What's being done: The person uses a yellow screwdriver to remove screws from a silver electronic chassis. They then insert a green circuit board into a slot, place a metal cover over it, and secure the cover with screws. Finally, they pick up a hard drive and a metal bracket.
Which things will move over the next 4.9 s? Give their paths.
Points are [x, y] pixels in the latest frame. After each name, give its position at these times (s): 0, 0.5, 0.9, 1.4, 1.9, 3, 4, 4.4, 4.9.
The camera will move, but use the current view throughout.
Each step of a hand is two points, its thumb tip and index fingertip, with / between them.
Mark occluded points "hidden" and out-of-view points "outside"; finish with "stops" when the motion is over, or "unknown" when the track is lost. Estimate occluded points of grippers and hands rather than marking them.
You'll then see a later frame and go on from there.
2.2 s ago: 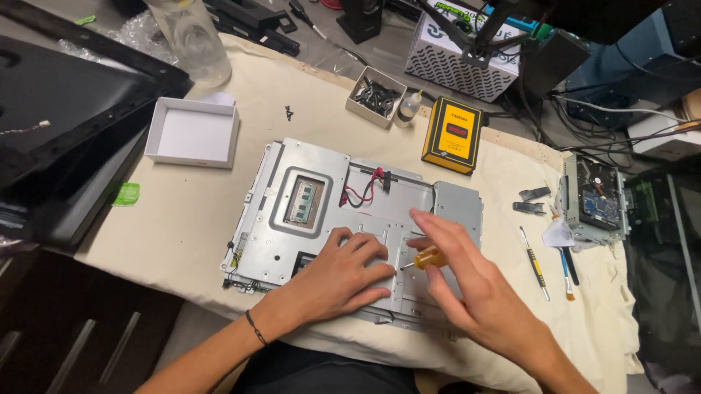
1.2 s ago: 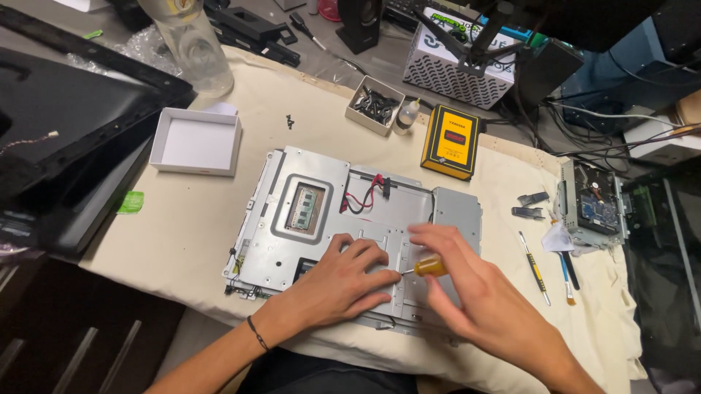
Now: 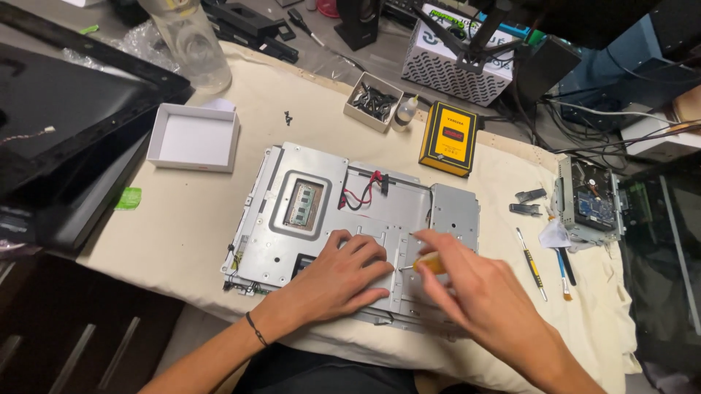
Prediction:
yellow-handled screwdriver: [425, 263] [431, 263] [429, 268] [435, 262] [432, 262] [436, 268] [516, 268] stops
right hand: [421, 275]/[418, 242] [421, 267]/[432, 238] [421, 280]/[420, 247] [418, 261]/[434, 235] [417, 273]/[429, 240] [421, 275]/[429, 237] [571, 218]/[590, 211] [573, 199]/[626, 195] [569, 204]/[624, 191]

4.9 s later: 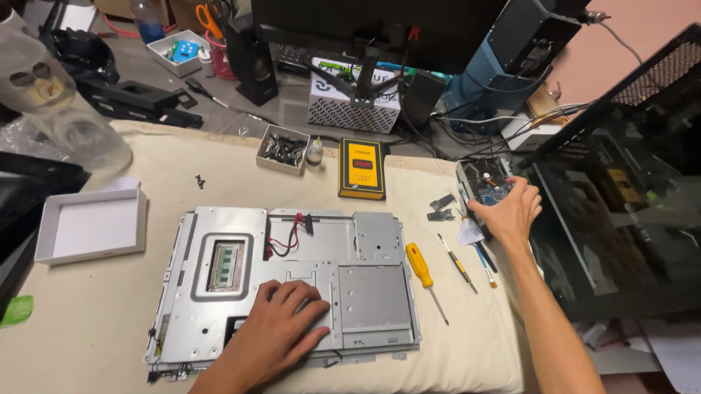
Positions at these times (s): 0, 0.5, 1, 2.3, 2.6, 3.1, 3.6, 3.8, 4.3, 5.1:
hard drive in metal bracket: [489, 188] [426, 214] [358, 315] [370, 312] [365, 297] [373, 282] [352, 248] [357, 231] [335, 233] [322, 244]
red and black drive cable: [290, 236] [290, 236] [290, 236] [287, 234] [281, 250] [277, 261] [266, 248] [278, 261] [278, 257] hidden
left hand: [326, 329]/[323, 311] [321, 331]/[319, 312] [295, 324]/[304, 310] [290, 237]/[296, 230] [293, 266]/[298, 241] [292, 273]/[297, 258] [297, 259]/[315, 256] [282, 249]/[310, 240] [301, 267]/[303, 230] [276, 246]/[302, 237]
right hand: [470, 204]/[507, 183] [417, 253]/[462, 211] [373, 351]/[399, 308] [368, 343]/[417, 316] [361, 337]/[413, 306] [415, 292]/[376, 270] [397, 267]/[341, 236] [377, 243]/[348, 225] [319, 253]/[336, 215] [348, 249]/[368, 184]

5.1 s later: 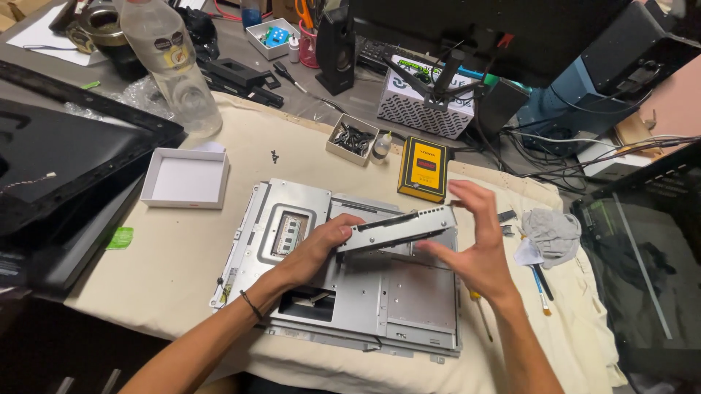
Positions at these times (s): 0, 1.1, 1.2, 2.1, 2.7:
hard drive in metal bracket: [396, 231] [426, 225] [424, 227] [396, 234] [395, 233]
red and black drive cable: hidden [349, 222] [344, 219] [333, 219] [338, 211]
left hand: [351, 225]/[369, 223] [355, 244]/[361, 210] [353, 234]/[354, 205] [351, 237]/[357, 206] [346, 218]/[353, 192]
right hand: [417, 241]/[450, 181] [453, 216]/[454, 214] [450, 217]/[452, 215] [412, 214]/[410, 217] [418, 213]/[413, 214]

